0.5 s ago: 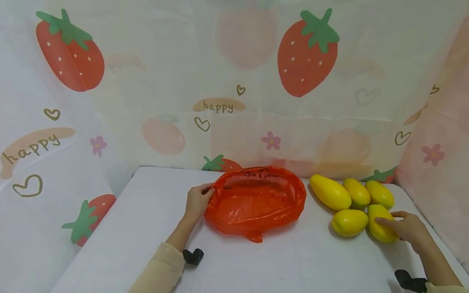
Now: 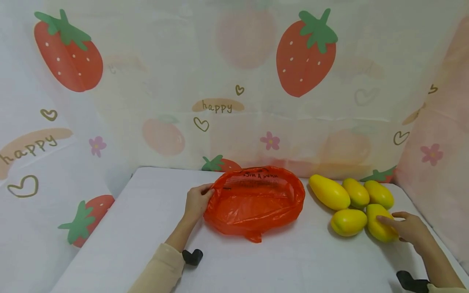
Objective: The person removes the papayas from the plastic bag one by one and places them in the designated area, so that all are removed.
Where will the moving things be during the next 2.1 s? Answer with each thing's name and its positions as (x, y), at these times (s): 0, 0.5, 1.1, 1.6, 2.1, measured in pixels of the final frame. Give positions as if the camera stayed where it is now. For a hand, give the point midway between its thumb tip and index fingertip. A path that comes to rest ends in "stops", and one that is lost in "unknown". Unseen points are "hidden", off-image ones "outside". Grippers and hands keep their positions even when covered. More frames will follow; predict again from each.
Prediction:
right hand: (373, 212) (383, 210) (377, 207) (374, 206) (374, 204)

